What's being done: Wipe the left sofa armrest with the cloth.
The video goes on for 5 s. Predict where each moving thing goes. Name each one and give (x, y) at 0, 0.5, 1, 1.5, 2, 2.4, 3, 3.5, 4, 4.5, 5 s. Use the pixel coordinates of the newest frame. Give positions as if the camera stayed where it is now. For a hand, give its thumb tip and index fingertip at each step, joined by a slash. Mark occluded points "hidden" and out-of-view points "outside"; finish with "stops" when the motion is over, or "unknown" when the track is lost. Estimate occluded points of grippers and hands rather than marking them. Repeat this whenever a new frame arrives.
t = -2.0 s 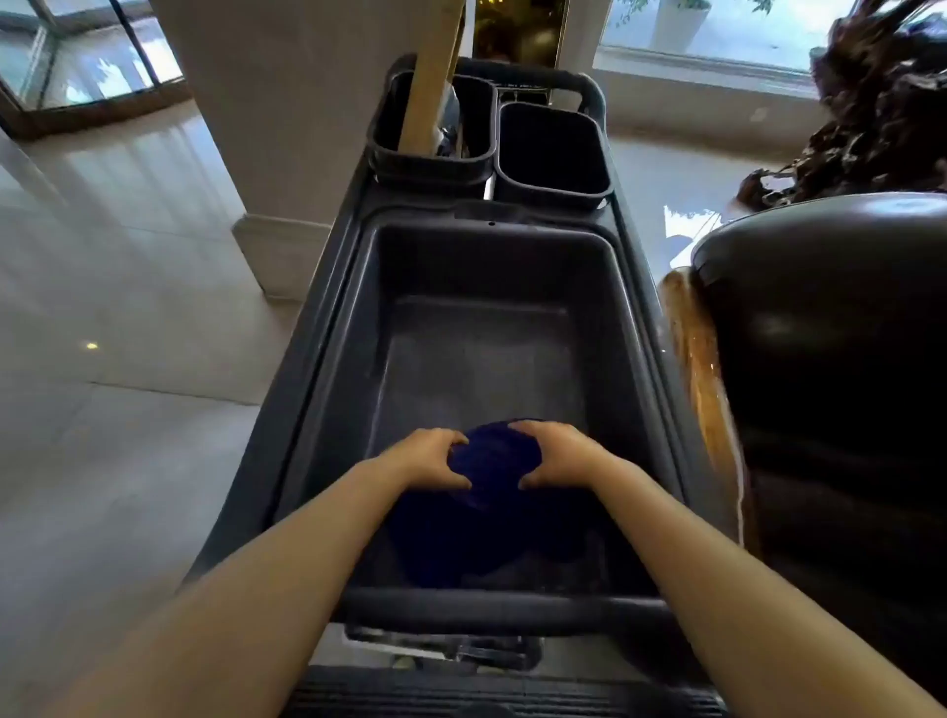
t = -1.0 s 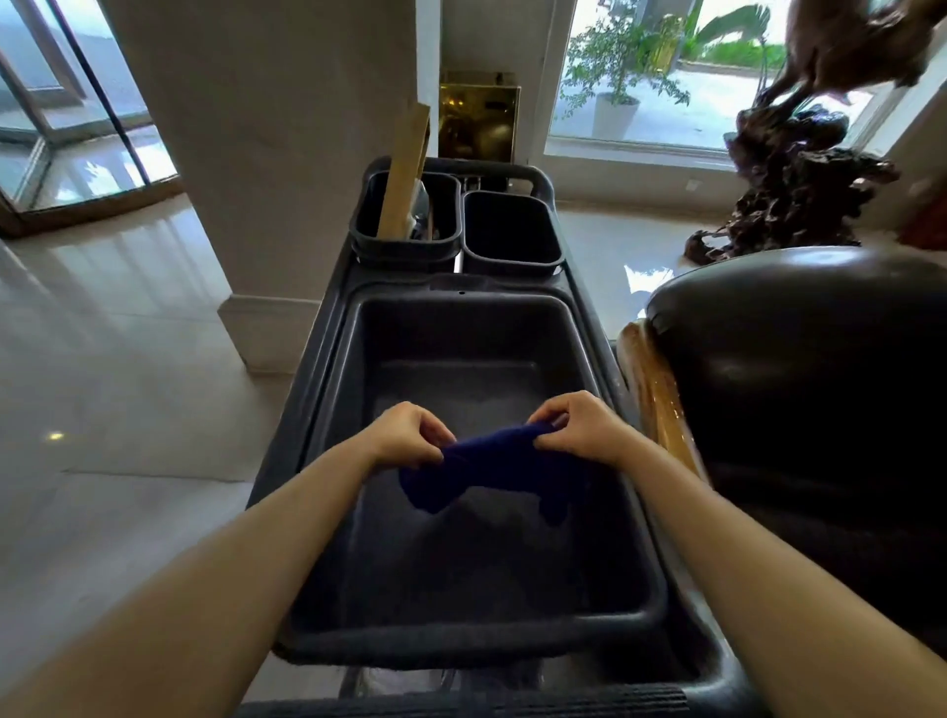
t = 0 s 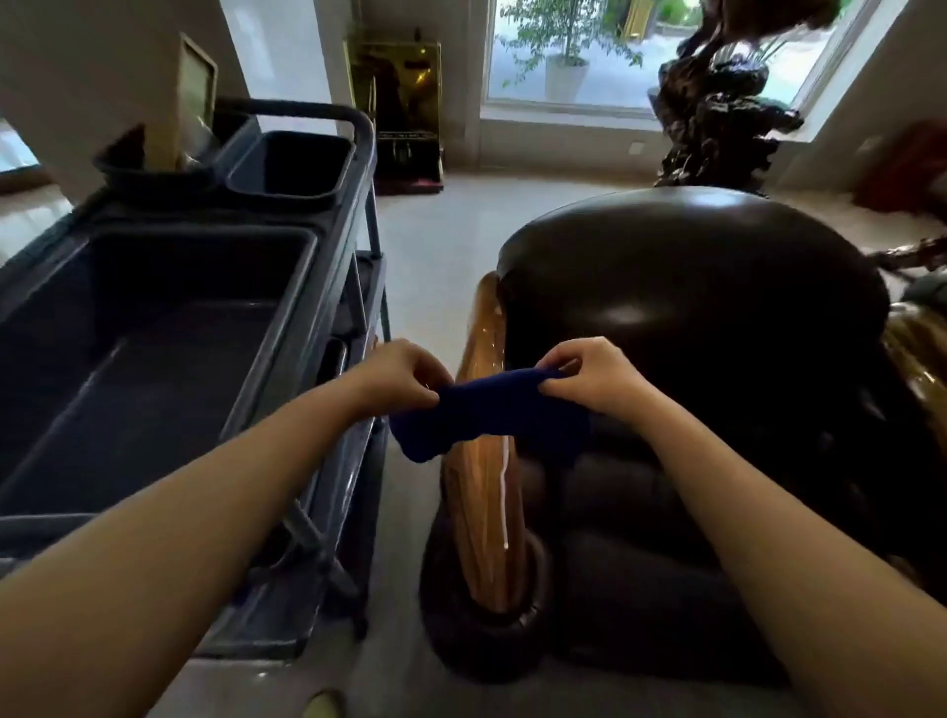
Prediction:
blue cloth: (493, 409) (511, 553) (491, 576) (490, 571) (495, 544) (490, 468) (490, 436) (487, 366) (486, 353) (485, 342) (495, 356)
left hand: (426, 398)/(454, 393) (466, 541)/(485, 539) (456, 563)/(469, 557) (449, 527)/(443, 503) (487, 518)/(477, 489) (483, 434)/(473, 407) (488, 458)/(486, 424) (486, 382)/(481, 348) (486, 370)/(483, 328) (480, 353)/(481, 326) (477, 356)/(486, 350)
right hand: (539, 388)/(535, 376) (543, 551)/(539, 539) (522, 565)/(518, 557) (526, 540)/(542, 515) (499, 515)/(521, 487) (494, 434)/(515, 407) (496, 457)/(504, 422) (489, 377)/(492, 351) (490, 362)/(493, 331) (493, 350)/(490, 326) (505, 356)/(502, 352)

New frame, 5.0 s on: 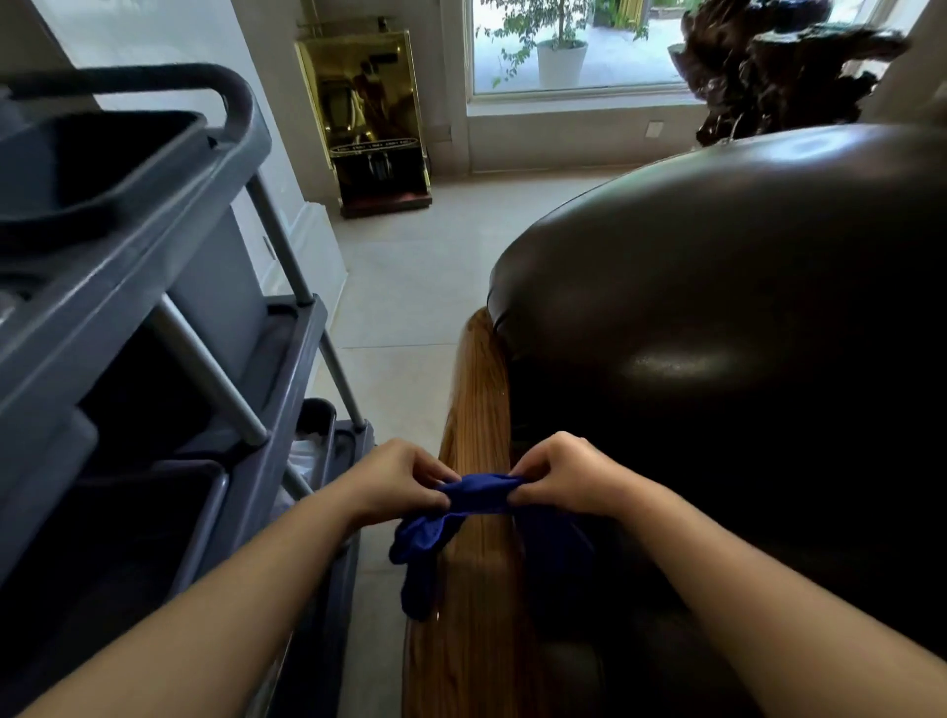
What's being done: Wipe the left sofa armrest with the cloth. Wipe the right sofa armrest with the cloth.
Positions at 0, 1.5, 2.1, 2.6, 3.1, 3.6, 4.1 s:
blue cloth: (484, 499) hidden hidden outside outside outside outside

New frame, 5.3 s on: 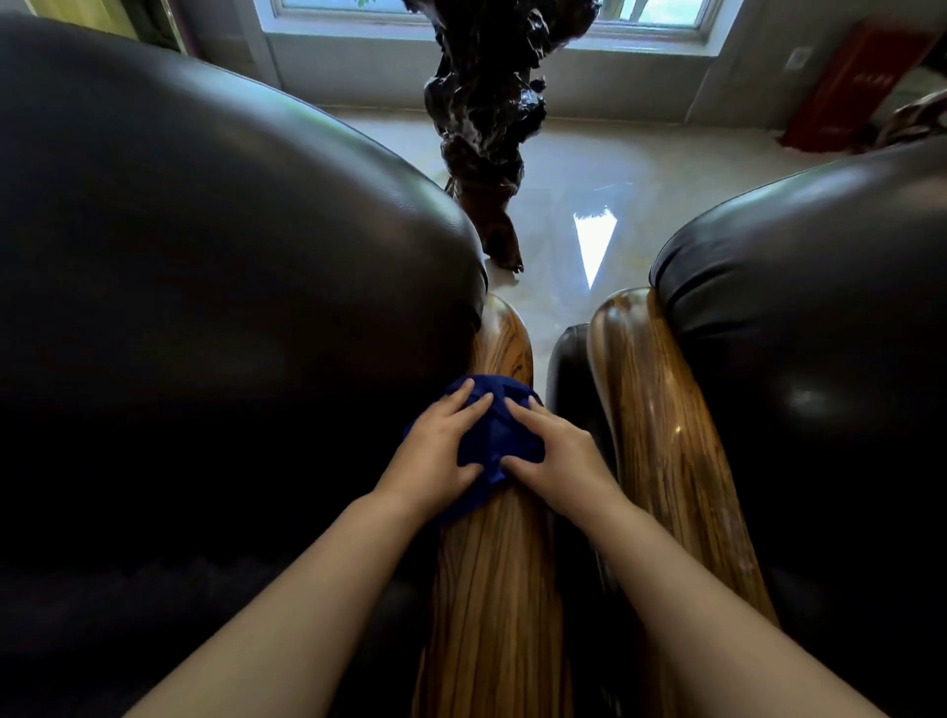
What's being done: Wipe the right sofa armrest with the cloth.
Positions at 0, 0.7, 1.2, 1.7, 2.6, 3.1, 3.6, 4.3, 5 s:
blue cloth: (491, 437) (557, 544) outside outside (747, 655) (711, 565) (682, 474) (738, 558) hidden
left hand: (482, 457)/(489, 381) (498, 526)/(531, 504) outside/(885, 687) outside (731, 591)/(713, 522) (715, 607)/(715, 509) (697, 516)/(685, 409) (719, 544)/(733, 509) unknown
right hand: (501, 459)/(508, 392) (611, 550)/(593, 496) outside outside (739, 580)/(777, 512) (711, 588)/(722, 498) (692, 491)/(695, 403) (764, 531)/(741, 508) unknown

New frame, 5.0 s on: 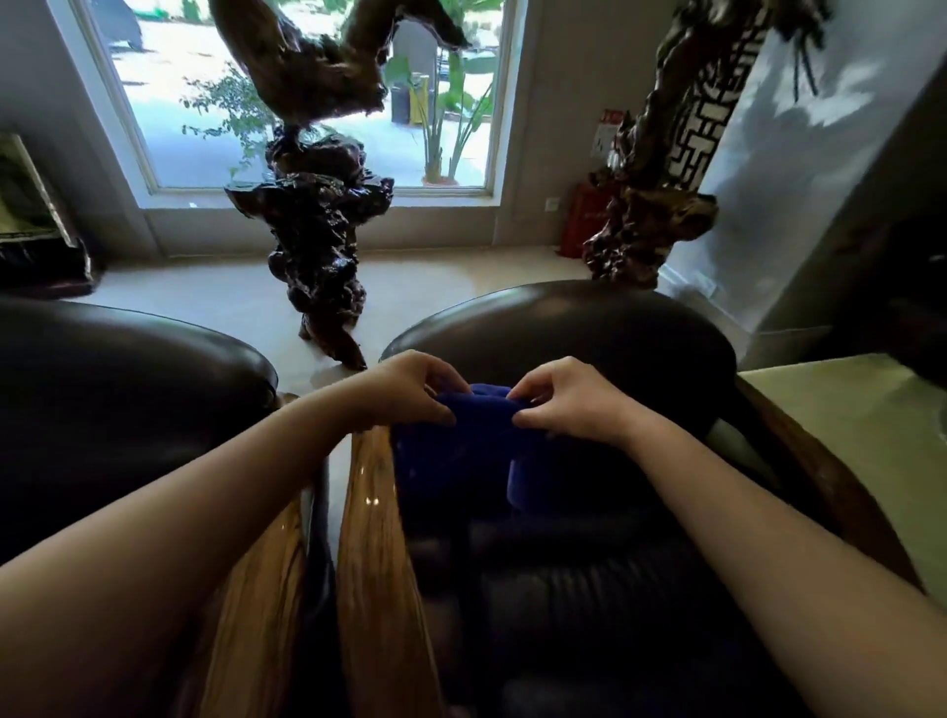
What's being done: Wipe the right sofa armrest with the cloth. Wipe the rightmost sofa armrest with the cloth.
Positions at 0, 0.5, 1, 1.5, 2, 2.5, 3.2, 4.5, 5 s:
blue cloth: (476, 437) outside outside outside outside (899, 536) (853, 493) (779, 428) (845, 475)
left hand: (448, 421)/(473, 399) outside outside outside outside (891, 531)/(878, 512) (834, 475)/(812, 454) (789, 442)/(767, 403) (844, 474)/(835, 462)
right hand: (511, 418)/(499, 401) outside outside outside outside (906, 525)/(886, 512) (845, 473)/(849, 448) (791, 439)/(774, 404) (852, 468)/(841, 464)

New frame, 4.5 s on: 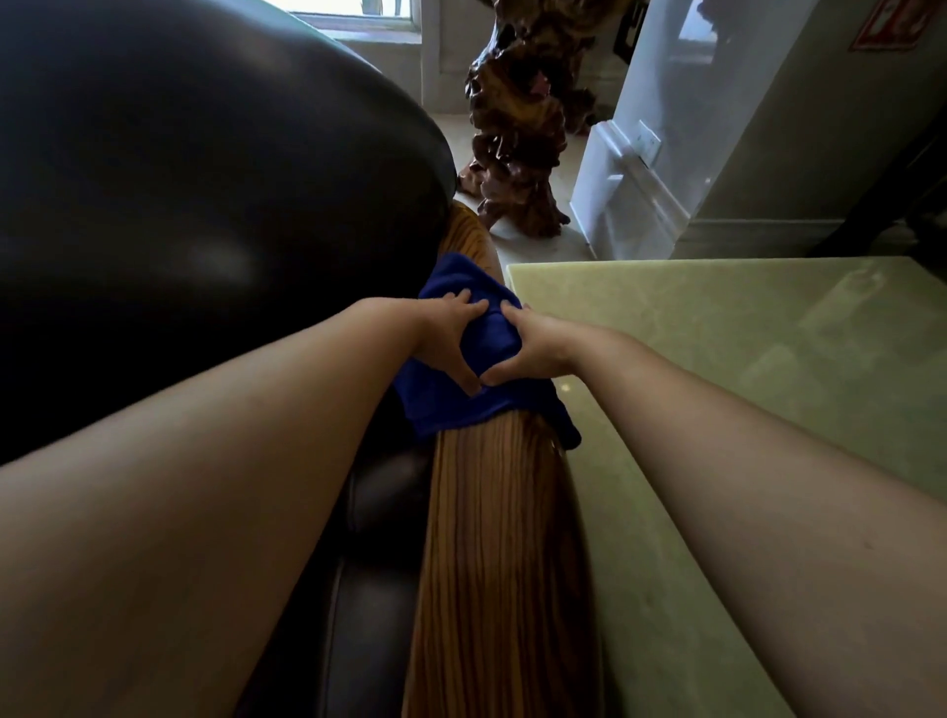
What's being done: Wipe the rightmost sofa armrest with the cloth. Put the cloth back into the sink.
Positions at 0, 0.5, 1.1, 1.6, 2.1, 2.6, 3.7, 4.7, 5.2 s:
blue cloth: (481, 352) (495, 497) hidden hidden hidden hidden hidden hidden hidden
left hand: (477, 388)/(483, 294) (479, 494)/(494, 454) unknown
right hand: (479, 379)/(501, 296) (524, 480)/(511, 461) unknown

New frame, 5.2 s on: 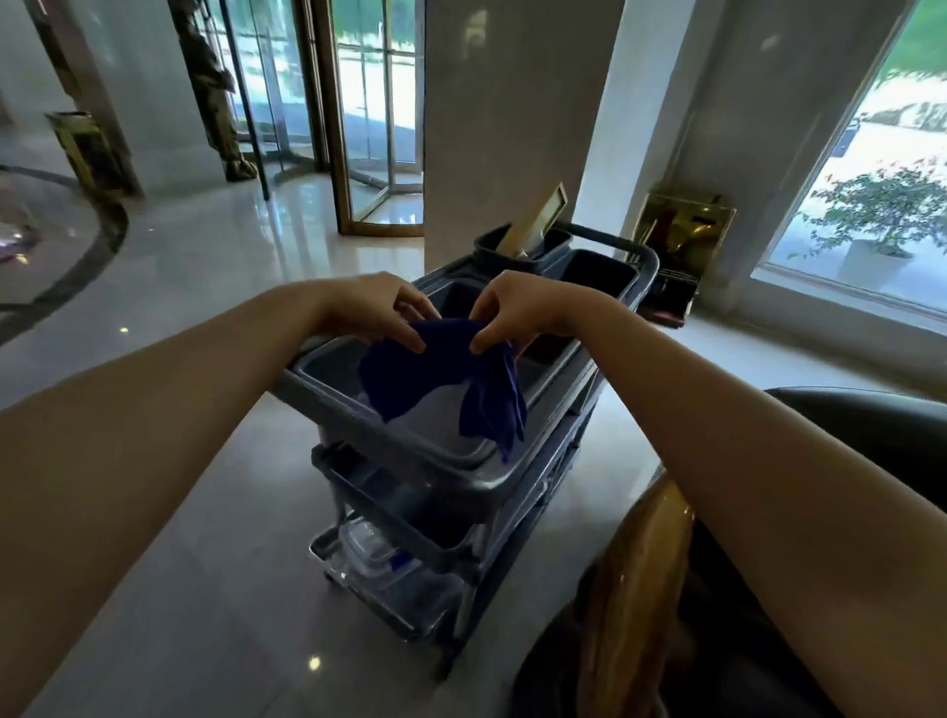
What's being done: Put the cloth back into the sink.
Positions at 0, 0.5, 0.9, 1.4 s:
blue cloth: (447, 366) (450, 305) (440, 343) (436, 392)
left hand: (420, 347)/(444, 330) (436, 291)/(456, 287) (428, 328)/(445, 329) (424, 370)/(439, 369)
right hand: (472, 349)/(467, 341) (469, 301)/(470, 298) (454, 342)/(459, 341) (453, 385)/(455, 383)

